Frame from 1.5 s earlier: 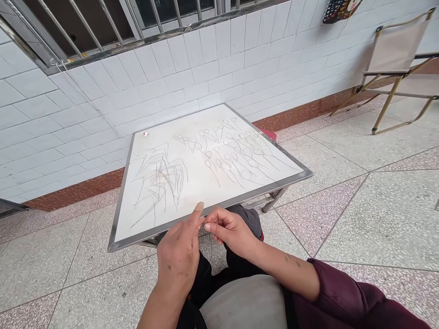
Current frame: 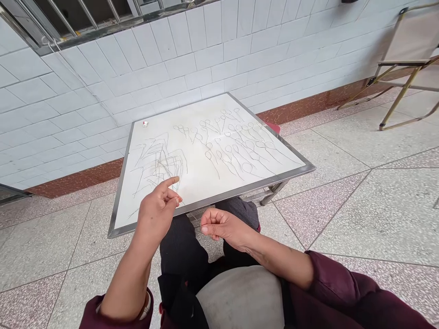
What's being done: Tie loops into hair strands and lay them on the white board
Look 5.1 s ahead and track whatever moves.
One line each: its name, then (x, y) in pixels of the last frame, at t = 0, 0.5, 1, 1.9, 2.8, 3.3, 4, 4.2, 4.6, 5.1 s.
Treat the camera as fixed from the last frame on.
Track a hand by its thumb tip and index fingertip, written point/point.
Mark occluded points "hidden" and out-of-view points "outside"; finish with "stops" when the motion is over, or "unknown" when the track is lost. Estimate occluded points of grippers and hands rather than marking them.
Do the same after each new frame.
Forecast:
thin dark hair strand: (191, 214) (186, 220) (182, 218) (184, 220) (177, 156) (178, 154) (181, 156) stops
thin dark hair strand: (213, 163) (213, 163) (213, 163) (213, 163) (213, 163) (213, 163) (213, 163) (213, 164) (197, 180) (188, 211)
left hand: (179, 198)/(180, 181) (171, 197)/(170, 179) (169, 195)/(168, 179) (154, 199)/(156, 190) (179, 220)/(185, 217) (182, 218)/(188, 216) (196, 223)/(200, 218) (198, 224)/(202, 219) (178, 209)/(178, 202) (165, 201)/(163, 193)
right hand: (200, 230)/(204, 227) (200, 233)/(206, 238) (201, 234)/(200, 235) (209, 219)/(208, 222) (180, 159)/(182, 159) (181, 160)/(183, 159) (204, 175)/(202, 175) (216, 173)/(216, 174) (204, 185)/(203, 187) (189, 220)/(195, 221)

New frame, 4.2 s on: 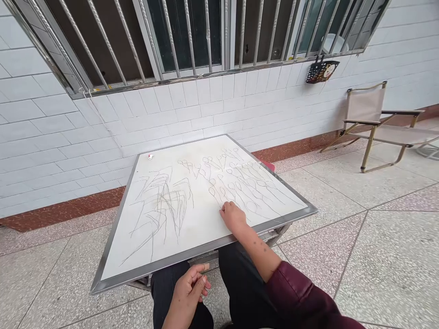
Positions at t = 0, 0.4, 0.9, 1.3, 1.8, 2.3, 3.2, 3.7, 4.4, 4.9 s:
thin dark hair strand: (217, 199) (203, 217) (195, 255) (194, 248) (193, 239) (202, 249) (216, 264) (220, 267) (226, 266) (223, 270)
left hand: (209, 274)/(211, 267) (189, 253)/(186, 243) (180, 243)/(177, 233) (183, 250)/(180, 239) (198, 258)/(180, 232) (206, 263)/(193, 240) (196, 263)/(192, 244) (204, 269)/(199, 245) (205, 282)/(203, 253) (209, 268)/(207, 245)
right hand: (223, 211)/(223, 212) (213, 224)/(213, 227) (205, 268)/(209, 270) (204, 257)/(204, 254) (203, 249)/(201, 247) (204, 254)/(203, 249) (208, 254)/(200, 249) (209, 257)/(204, 258) (215, 256)/(215, 263) (211, 262)/(210, 270)

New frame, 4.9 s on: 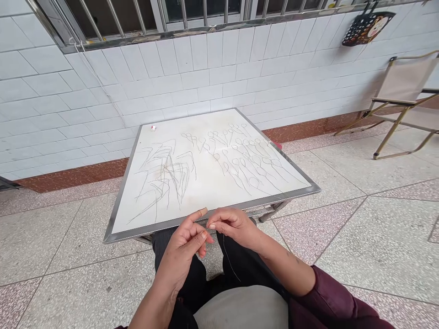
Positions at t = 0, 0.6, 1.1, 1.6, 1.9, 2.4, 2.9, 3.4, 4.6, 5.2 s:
thin dark hair strand: (219, 233) (221, 237) (221, 242) (213, 237) (208, 234) (208, 226) (212, 221) (213, 220) (224, 234) (222, 236)
left hand: (207, 229)/(207, 211) (204, 235)/(201, 213) (203, 232)/(201, 210) (201, 238)/(203, 216) (204, 234)/(202, 208) (202, 227)/(202, 204) (201, 224)/(205, 201) (204, 223)/(212, 202) (214, 220)/(212, 203) (215, 218)/(214, 205)
right hand: (209, 224)/(208, 231) (209, 230)/(208, 237) (207, 233)/(204, 230) (211, 236)/(209, 241) (208, 235)/(206, 238) (212, 226)/(208, 226) (217, 223)/(211, 223) (218, 223)/(214, 226) (218, 222)/(218, 225) (218, 219)/(219, 223)

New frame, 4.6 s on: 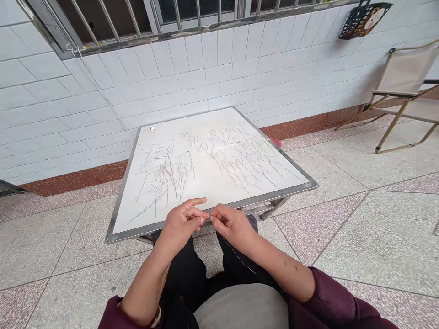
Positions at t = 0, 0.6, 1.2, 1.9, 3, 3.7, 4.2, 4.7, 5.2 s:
thin dark hair strand: (219, 232) (218, 234) (215, 232) (215, 234) (206, 229) (203, 221) (202, 222) (200, 221) (195, 224)
left hand: (209, 218)/(207, 202) (210, 216)/(210, 204) (205, 212)/(205, 198) (208, 213)/(206, 197) (199, 205)/(195, 193) (200, 207)/(197, 194) (199, 208)/(197, 197) (197, 208)/(193, 196) (189, 206)/(185, 195)
right hand: (214, 220)/(214, 224) (214, 217)/(215, 222) (210, 220)/(209, 219) (208, 221)/(207, 226) (203, 229)/(203, 230) (205, 224)/(200, 228) (205, 225)/(202, 231) (204, 225)/(199, 229) (204, 227)/(200, 235)

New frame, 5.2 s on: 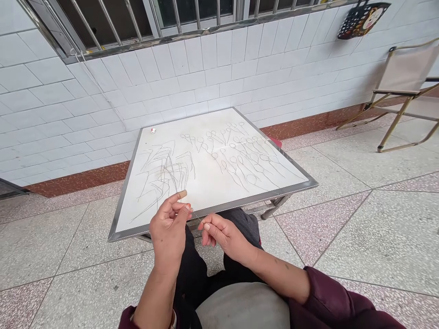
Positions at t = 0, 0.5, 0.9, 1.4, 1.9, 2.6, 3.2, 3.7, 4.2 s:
thin dark hair strand: (195, 220) (188, 223) (190, 227) (195, 216) (203, 219) (199, 223) (198, 225) (214, 238) (200, 235)
left hand: (189, 203)/(185, 193) (169, 202)/(162, 192) (168, 205)/(161, 195) (188, 209)/(178, 196) (188, 218)/(183, 202) (195, 227)/(194, 210) (194, 229)/(193, 213) (196, 229)/(196, 214) (197, 238)/(198, 216)
right hand: (204, 223)/(200, 231) (204, 233)/(202, 242) (208, 239)/(206, 247) (202, 225)/(201, 218) (196, 220)/(194, 213) (201, 218)/(199, 224) (201, 220)/(198, 227) (199, 228)/(197, 233) (205, 227)/(201, 233)

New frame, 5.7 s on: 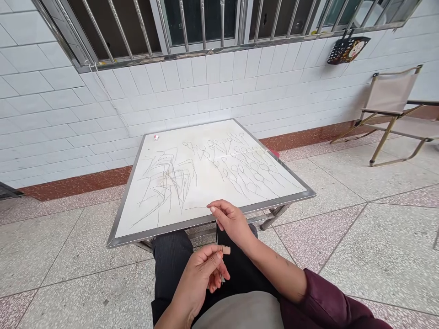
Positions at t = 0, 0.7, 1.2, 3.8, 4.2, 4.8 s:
thin dark hair strand: (215, 223) (201, 221) (165, 201) hidden hidden hidden
thin dark hair strand: (187, 146) (187, 146) (187, 146) (187, 145) (184, 156) (192, 191)
left hand: (224, 249)/(229, 253) (198, 254)/(205, 263) (177, 255)/(185, 259) unknown
right hand: (212, 208)/(208, 209) (197, 203)/(195, 204) (167, 196)/(165, 198) (189, 151)/(191, 150) (189, 154)/(188, 156) (204, 196)/(202, 198)

